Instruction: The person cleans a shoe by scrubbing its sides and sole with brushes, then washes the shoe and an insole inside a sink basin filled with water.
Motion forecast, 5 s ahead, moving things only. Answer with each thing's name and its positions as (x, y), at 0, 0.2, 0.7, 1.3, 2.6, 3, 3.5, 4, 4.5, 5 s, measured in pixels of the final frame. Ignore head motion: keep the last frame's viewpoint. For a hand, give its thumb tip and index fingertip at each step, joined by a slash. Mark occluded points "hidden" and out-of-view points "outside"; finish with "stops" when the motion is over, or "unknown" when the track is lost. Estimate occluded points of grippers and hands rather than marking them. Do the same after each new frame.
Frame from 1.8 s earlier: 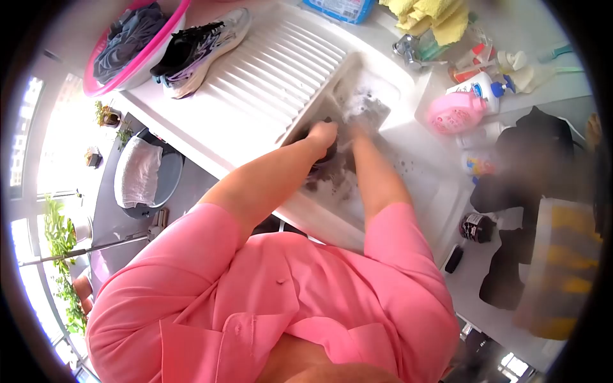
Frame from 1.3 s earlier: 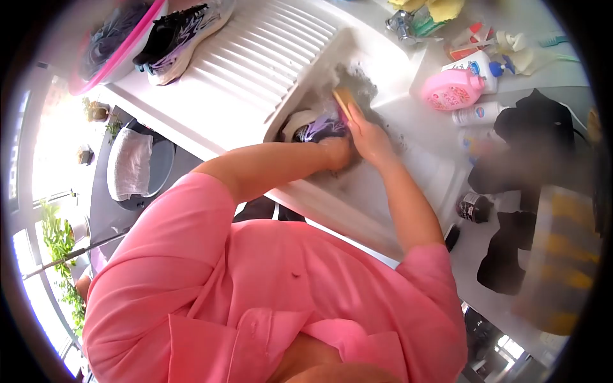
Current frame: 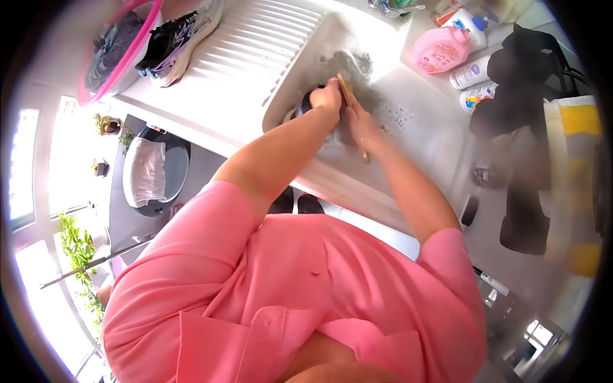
black, white and purple sneaker: (312, 103) (322, 96) (320, 101) (334, 83) (340, 105) (329, 100) (336, 104) (367, 80) (364, 89) (344, 97)
wooden brush with pink bristles: (346, 97) (343, 77) (347, 85) (377, 47) (339, 49) (327, 72) (342, 48) (368, 10) (353, 19) (354, 76)
left hand: (338, 81)/(335, 93) (319, 85)/(319, 88) (312, 81)/(317, 83) (310, 75)/(318, 78) (327, 55)/(340, 71) (311, 71)/(319, 85) (314, 75)/(319, 88) (335, 78)/(342, 97) (344, 68)/(368, 91) (321, 77)/(329, 90)
right hand: (348, 105)/(349, 94) (348, 90)/(351, 76) (351, 104)/(351, 86) (364, 60)/(383, 47) (331, 87)/(349, 58) (323, 100)/(348, 76) (323, 103)/(339, 83) (343, 59)/(381, 28) (337, 66)/(380, 39) (344, 107)/(371, 84)

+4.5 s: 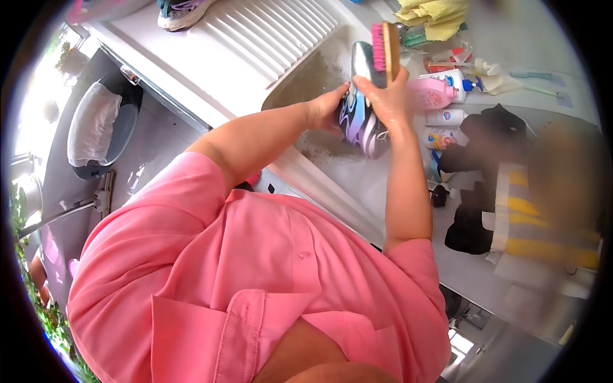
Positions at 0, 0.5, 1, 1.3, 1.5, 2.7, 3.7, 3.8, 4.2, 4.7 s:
black, white and purple sneaker: (362, 105) (330, 102) (327, 110) (323, 114) (319, 109) (345, 109) (318, 107) (322, 93) (329, 99) (339, 109)
wooden brush with pink bristles: (386, 51) (346, 88) hidden hidden hidden (374, 67) (339, 88) (340, 86) (323, 81) (357, 71)
left hand: (350, 82)/(356, 105) (317, 78)/(316, 91) (321, 79)/(320, 94) (319, 81)/(316, 96) (319, 81)/(311, 93) (335, 89)/(336, 104) (314, 92)/(310, 98) (316, 93)/(312, 98) (323, 92)/(319, 99) (322, 80)/(329, 96)
right hand: (358, 82)/(394, 72) (329, 112)/(357, 99) (314, 107)/(331, 96) (306, 108)/(313, 92) (306, 101)/(320, 82) (350, 89)/(370, 83) (323, 108)/(342, 100) (320, 106)/(341, 98) (310, 99)/(323, 93) (341, 105)/(373, 95)

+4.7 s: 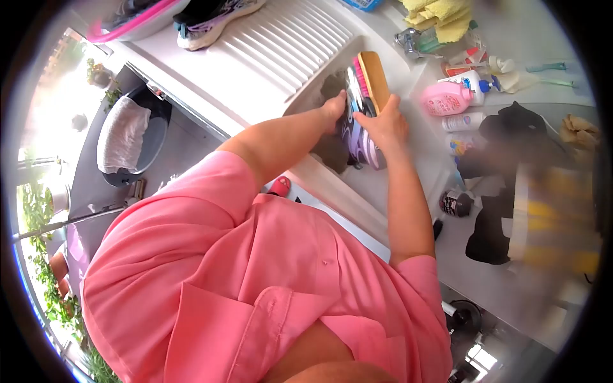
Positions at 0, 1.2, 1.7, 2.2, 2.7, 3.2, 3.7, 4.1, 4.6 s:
black, white and purple sneaker: (359, 120) (369, 88) (365, 80) (389, 84) (389, 78) (417, 74) (360, 20) (326, 11) (313, 12)
black, white and purple sneaker: (216, 19) (216, 19) (216, 19) (216, 19) (216, 19) (216, 19) (216, 19) (216, 19) (229, 5)
wooden brush with pink bristles: (371, 80) (391, 79) (387, 75) (427, 64) (420, 43) (471, 59) (412, 55) (399, 71) (393, 88)
left hand: (341, 92)/(350, 107) (352, 69)/(370, 86) (347, 69)/(361, 90) (353, 73)/(361, 101) (356, 75)/(370, 110) (374, 79)/(393, 78) (339, 51)/(339, 31) (315, 13)/(313, 12) outside
right hand: (358, 115)/(389, 104) (348, 108)/(388, 100) (344, 105)/(384, 88) (379, 85)/(418, 76) (379, 76)/(416, 71) (437, 80)/(438, 66) (398, 70)/(391, 73) (387, 90)/(380, 93) (383, 103)/(377, 107)

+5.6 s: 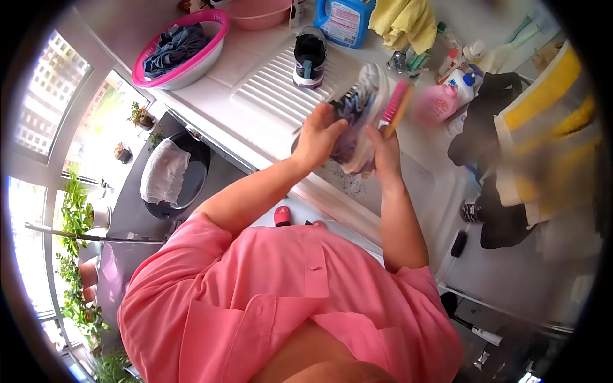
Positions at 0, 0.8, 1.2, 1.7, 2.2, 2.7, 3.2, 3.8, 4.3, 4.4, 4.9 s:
black, white and purple sneaker: (356, 120) (355, 134) (341, 149) (337, 145) (341, 155) (340, 155) (335, 152) (338, 146) (338, 142) (340, 144) (353, 139)
wooden brush with pink bristles: (397, 105) (390, 124) (359, 128) (351, 129) hidden hidden hidden hidden (358, 124) (351, 133) (352, 138)
left hand: (343, 122)/(337, 110) (350, 126)/(360, 131) (339, 135)/(343, 138) (334, 122)/(344, 124) (349, 151)/(348, 153) (343, 167)/(341, 165) (344, 170)/(341, 170) (344, 154)/(342, 156) (339, 121)/(348, 125) (338, 120)/(348, 122) (338, 124)/(354, 126)
right hand: (370, 125)/(373, 125) (369, 139)/(368, 139) (360, 140)/(363, 132) (354, 137)/(354, 131) (356, 136)/(358, 133) (353, 131)/(354, 132) (355, 138)/(355, 140) (358, 143)/(360, 141) (358, 135)/(361, 128) (354, 147)/(359, 137) (352, 161)/(356, 145)

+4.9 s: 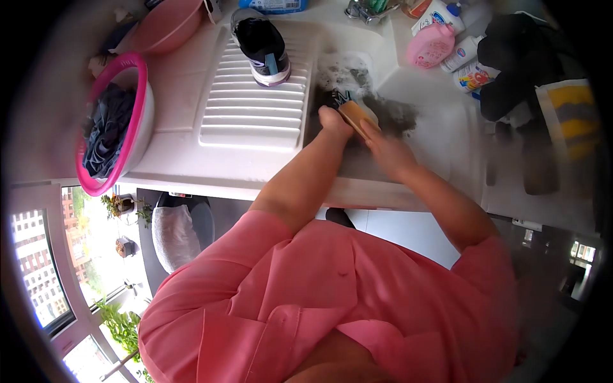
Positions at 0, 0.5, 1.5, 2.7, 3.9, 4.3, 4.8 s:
black, white and purple sneaker: (349, 110) (330, 110) (344, 90) (337, 100) (329, 97) (340, 92) (337, 111)
wooden brush with pink bristles: (356, 117) (358, 91) (372, 79) (365, 94) (355, 72) (336, 98) (362, 99)
left hand: (327, 103)/(343, 96) (341, 102)/(339, 105) (343, 93)/(355, 87) (342, 96)/(333, 100) (326, 91)/(336, 85) (322, 97)/(330, 94) (315, 113)/(315, 116)
right hand: (369, 142)/(364, 122) (356, 105)/(360, 91) (373, 111)/(379, 84) (371, 112)/(369, 94) (353, 94)/(356, 72) (345, 126)/(339, 102) (367, 112)/(367, 97)

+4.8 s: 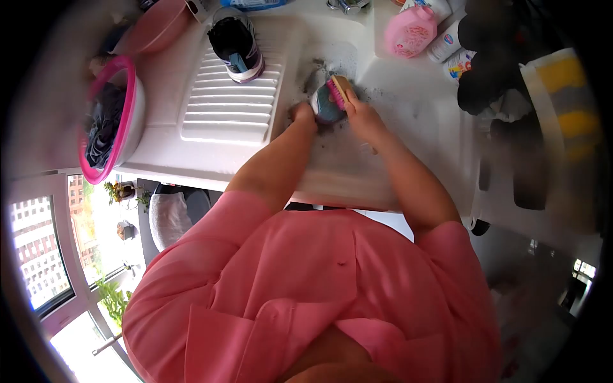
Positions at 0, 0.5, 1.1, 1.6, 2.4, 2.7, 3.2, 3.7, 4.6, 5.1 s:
black, white and purple sneaker: (325, 103) (323, 113) (321, 128) (323, 129) (326, 126) (335, 110) (320, 101) (320, 114) (329, 105) (331, 91)
wooden brush with pink bristles: (340, 92) (335, 99) (328, 107) (324, 94) (315, 73) (339, 72) (348, 96) (330, 81) (339, 73) hidden
left hand: (301, 106)/(303, 108) (340, 112)/(330, 118) (334, 132)/(323, 128) (328, 128)/(323, 123) (332, 121)/(313, 89) (332, 116)/(320, 90) (318, 95)/(301, 78) (326, 112)/(310, 88) (339, 98)/(312, 84) (322, 97)/(318, 68)
right hand: (345, 105)/(346, 90) (333, 84)/(335, 80) (339, 122)/(336, 111) (333, 101)/(335, 97) (327, 89)/(327, 84) (341, 79)/(339, 72) (356, 103)/(353, 92) (335, 96)/(335, 85) (340, 82)/(341, 73) (348, 122)/(350, 115)

